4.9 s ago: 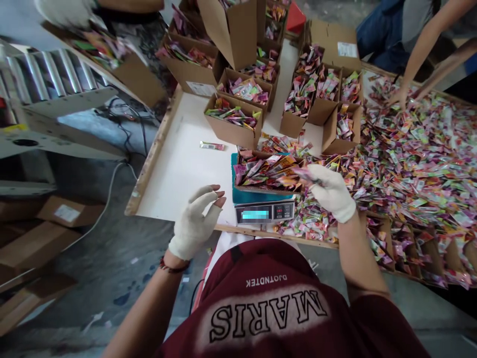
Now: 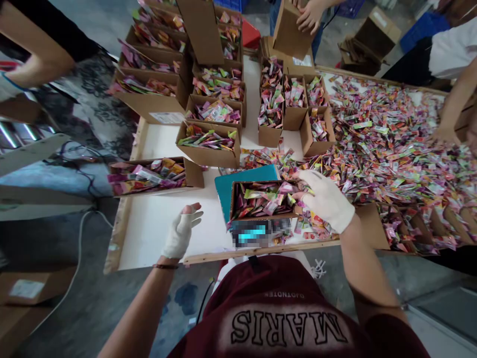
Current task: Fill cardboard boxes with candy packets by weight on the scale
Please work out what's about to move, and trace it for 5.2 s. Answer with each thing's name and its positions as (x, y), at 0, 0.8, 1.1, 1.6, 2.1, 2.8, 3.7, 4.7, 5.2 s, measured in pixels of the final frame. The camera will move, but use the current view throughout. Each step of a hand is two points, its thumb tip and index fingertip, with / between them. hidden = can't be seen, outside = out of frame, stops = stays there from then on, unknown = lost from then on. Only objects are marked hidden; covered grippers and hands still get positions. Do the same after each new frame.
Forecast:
open cardboard box of candy packets: (266, 200) (266, 200) (266, 200) (268, 196) (269, 200) (149, 180) (162, 178) stops
open cardboard box of candy packets: (386, 227) (383, 224) (379, 224) (381, 226) (380, 226) (265, 197) (266, 213) (264, 197) (269, 206)
handful of colorful candy packets: hidden hidden hidden hidden hidden hidden hidden (269, 190) (339, 190)
right hand: (295, 192)/(290, 179) (373, 217)/(390, 210) (370, 227)/(374, 222) (368, 228)/(370, 225) (368, 225)/(370, 221) (273, 212)/(266, 215) (304, 200)/(306, 196) (270, 207)/(268, 190) (336, 200)/(337, 196)

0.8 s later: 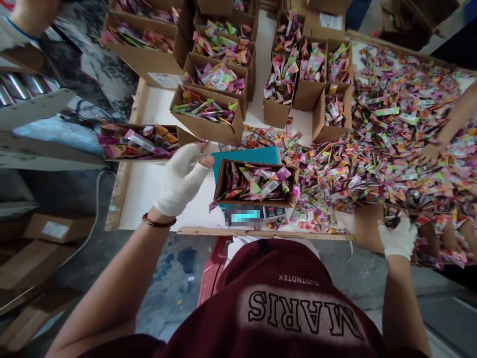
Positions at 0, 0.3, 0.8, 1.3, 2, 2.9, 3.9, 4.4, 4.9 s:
open cardboard box of candy packets: (256, 185) (256, 185) (259, 181) (258, 187) (139, 147) (152, 146) stops
open cardboard box of candy packets: (386, 230) (382, 229) (383, 231) (382, 232) (259, 182) (262, 197) (258, 182) (259, 193) (259, 193)
handful of colorful candy packets: hidden hidden hidden hidden hidden hidden (264, 175) (343, 187) (338, 202)
right hand: (376, 221)/(397, 216) (370, 230)/(376, 226) (368, 230)/(371, 227) (368, 228)/(372, 224) (264, 200)/(256, 201) (304, 190)/(307, 187) (262, 193)/(263, 175) (337, 198)/(339, 193) (337, 209)/(332, 198)

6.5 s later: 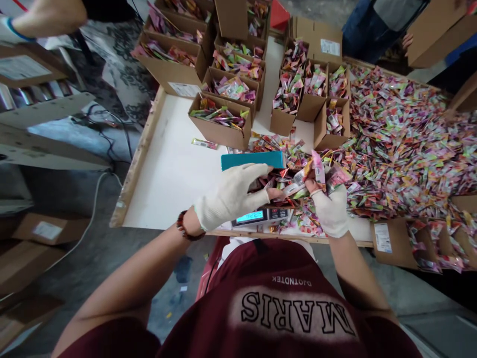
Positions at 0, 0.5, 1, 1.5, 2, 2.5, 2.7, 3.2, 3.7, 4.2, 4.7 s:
handful of colorful candy packets: (320, 174) (328, 170) (355, 196) (341, 192) (305, 179) (333, 192) (312, 193) (293, 190) (350, 201) (352, 201) (317, 183)
left hand: (280, 192)/(272, 182) (289, 190)/(281, 192) (245, 178)/(244, 179) (265, 192)/(260, 194) (266, 172)/(262, 176) (258, 182)/(259, 178) (244, 184)/(243, 184) (224, 188)/(223, 188) (228, 169)/(226, 175) (228, 168)/(229, 171) (245, 171)/(239, 175)
right hand: (305, 182)/(305, 175) (303, 183)/(307, 170) (349, 200)/(353, 193) (336, 201)/(345, 183) (306, 191)/(298, 189) (339, 197)/(337, 190) (308, 196)/(305, 186) (296, 195)/(292, 197) (369, 200)/(369, 201) (366, 197)/(369, 198) (315, 186)/(315, 178)

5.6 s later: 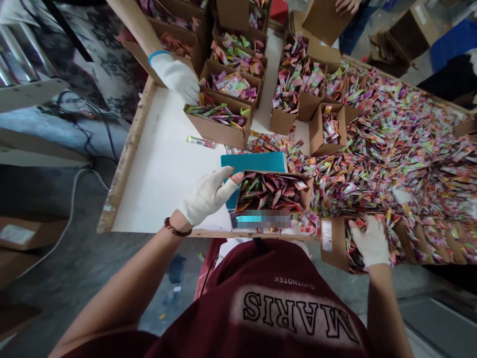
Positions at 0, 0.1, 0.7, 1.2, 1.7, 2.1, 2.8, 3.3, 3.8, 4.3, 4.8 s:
open cardboard box of candy packets: (274, 193) (274, 192) (209, 158) (166, 135) (174, 136) (174, 136) (174, 136) (174, 136) (174, 136) hidden hidden
open cardboard box of candy packets: (352, 244) (352, 244) (328, 188) (276, 181) (280, 177) stops
handful of pink and orange candy packets: hidden hidden hidden hidden hidden (324, 190) (311, 168) (302, 164) (347, 195) (343, 195) (336, 188)
right hand: (350, 221)/(361, 216) (343, 235)/(350, 232) (320, 214)/(320, 215) (290, 201)/(286, 193) unknown

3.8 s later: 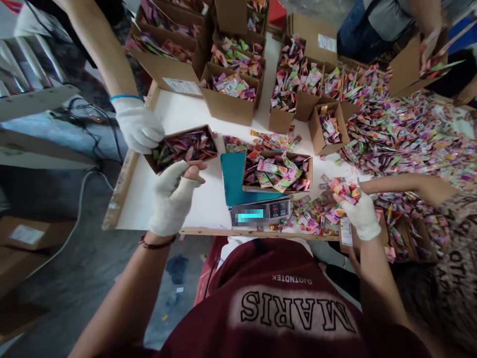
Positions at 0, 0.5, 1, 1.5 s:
handful of pink and orange candy packets: (344, 190) (340, 190) (333, 182) (354, 161)
left hand: (198, 167)/(205, 167) (245, 159)/(247, 155) (249, 157)/(250, 154) (277, 185)/(268, 189)
right hand: (336, 195)/(340, 191) (332, 201)/(335, 197) (324, 192)/(327, 186) (329, 167)/(322, 166)

